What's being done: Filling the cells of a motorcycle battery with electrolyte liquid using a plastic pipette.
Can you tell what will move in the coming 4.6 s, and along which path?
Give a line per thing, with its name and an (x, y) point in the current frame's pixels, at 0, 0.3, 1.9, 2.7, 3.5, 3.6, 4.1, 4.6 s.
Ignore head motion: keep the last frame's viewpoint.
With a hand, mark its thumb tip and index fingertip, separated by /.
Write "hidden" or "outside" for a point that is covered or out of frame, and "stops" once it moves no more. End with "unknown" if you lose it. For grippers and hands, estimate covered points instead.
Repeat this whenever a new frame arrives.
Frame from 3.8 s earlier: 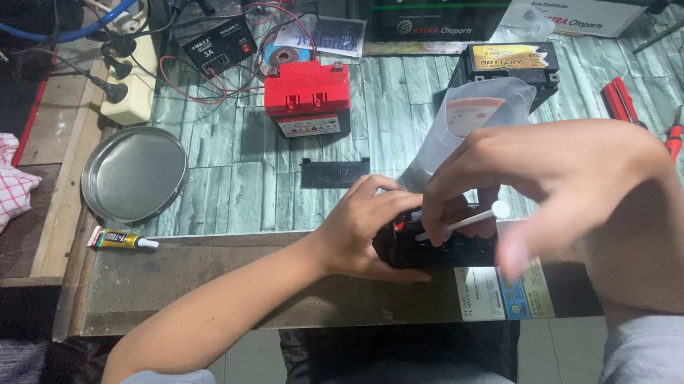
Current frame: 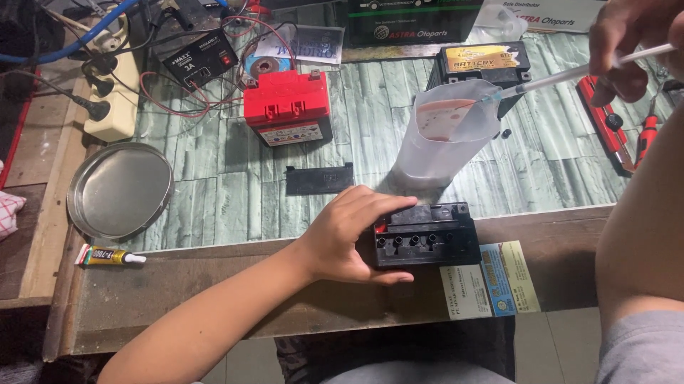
slim clear plastic syringe pipette with white plunger: (577, 71) (575, 71) (542, 84) (525, 83) (525, 85) (525, 85) (520, 85) (519, 85)
left hand: (411, 280)/(412, 203) (411, 281)/(413, 204) (412, 282)/(414, 204) (410, 283)/(413, 205) (410, 283)/(412, 204) (410, 283)/(413, 204) (411, 284)/(412, 204) (404, 267)/(410, 204)
right hand: (666, 25)/(596, 70) (660, 24)/(597, 68) (547, 70)/(554, 62) (521, 85)/(543, 75) stops

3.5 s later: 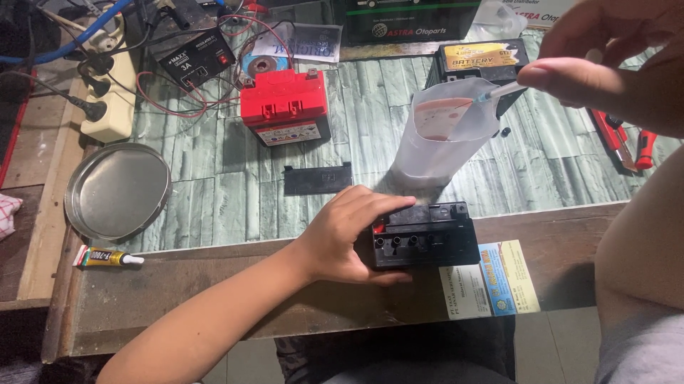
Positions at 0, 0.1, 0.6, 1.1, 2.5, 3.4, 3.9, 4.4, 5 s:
slim clear plastic syringe pipette with white plunger: (524, 82) (524, 83) (519, 82) (518, 82) (514, 83) (517, 81) (536, 73) stops
left hand: (408, 283)/(410, 203) (408, 282)/(410, 203) (409, 283)/(410, 203) (403, 267)/(408, 203) (409, 283)/(411, 204) stops
right hand: (517, 81)/(542, 72) (519, 82)/(543, 73) (516, 82)/(541, 70) (516, 81)/(541, 68) (513, 82)/(536, 69) (515, 76)/(542, 68) (547, 63)/(555, 66) (537, 56)/(556, 63) (534, 57)/(549, 62)

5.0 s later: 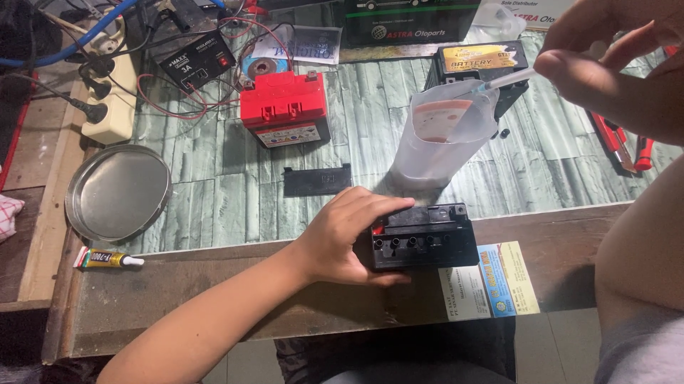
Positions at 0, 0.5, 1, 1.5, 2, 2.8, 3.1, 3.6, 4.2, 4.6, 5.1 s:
slim clear plastic syringe pipette with white plunger: (531, 73) (532, 73) (530, 74) (531, 72) (532, 72) (531, 73) (531, 73) (531, 74) (533, 70) (527, 68) (580, 37)
right hand: (531, 59)/(547, 64) (531, 60)/(550, 67) (536, 57)/(545, 57) (537, 57)/(547, 56) (539, 57)/(548, 55) (540, 57)/(544, 56) (539, 55)/(543, 55) (541, 49)/(545, 56) (542, 50)/(538, 51) (538, 52)/(534, 55) (612, 24)/(600, 42)

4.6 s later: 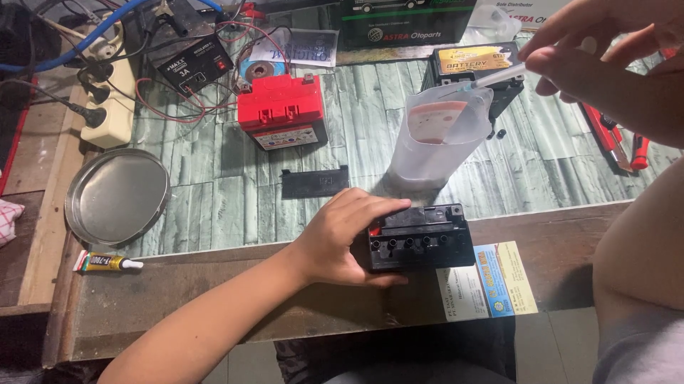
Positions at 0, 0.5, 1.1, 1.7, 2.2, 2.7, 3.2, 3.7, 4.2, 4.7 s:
slim clear plastic syringe pipette with white plunger: (520, 68) (575, 37) (442, 196) (446, 201) (451, 206) (445, 206) (442, 216) (446, 225) (450, 229) (450, 230)
right hand: (531, 53)/(527, 56) (607, 24)/(595, 42) (457, 190)/(441, 175) (462, 195)/(440, 182) (466, 208)/(447, 187) (464, 199)/(445, 190) (470, 220)/(439, 214) (474, 230)/(436, 232) (484, 221)/(442, 235) (478, 230)/(444, 236)

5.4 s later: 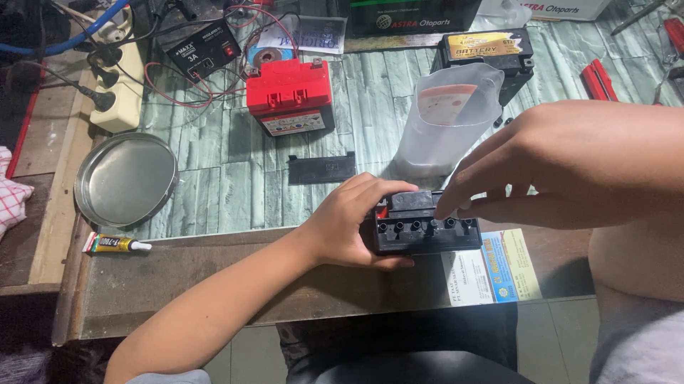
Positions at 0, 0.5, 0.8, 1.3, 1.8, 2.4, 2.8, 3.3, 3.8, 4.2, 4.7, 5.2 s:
left hand: (410, 268)/(413, 192) (418, 254)/(422, 201) (441, 240)/(441, 200) (447, 218)/(442, 214) (449, 224)/(440, 213) (447, 224)/(435, 213) stops
right hand: (475, 212)/(444, 220) (465, 215)/(445, 209) (459, 211)/(453, 206) (468, 202)/(464, 201) (477, 193)/(477, 180) (482, 194)/(487, 179) (471, 192)/(476, 176) (471, 186)/(469, 167) (488, 214)/(428, 174) (476, 198)/(427, 225) (470, 198)/(432, 233) (474, 191)/(430, 232)

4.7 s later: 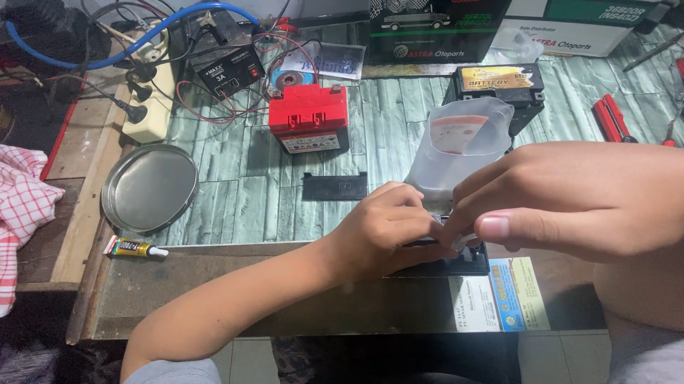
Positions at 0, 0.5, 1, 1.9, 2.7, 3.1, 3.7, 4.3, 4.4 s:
right hand: (477, 230)/(440, 258) (481, 224)/(438, 258) (482, 226)/(436, 257) (478, 242)/(440, 262) (469, 220)/(447, 262) stops

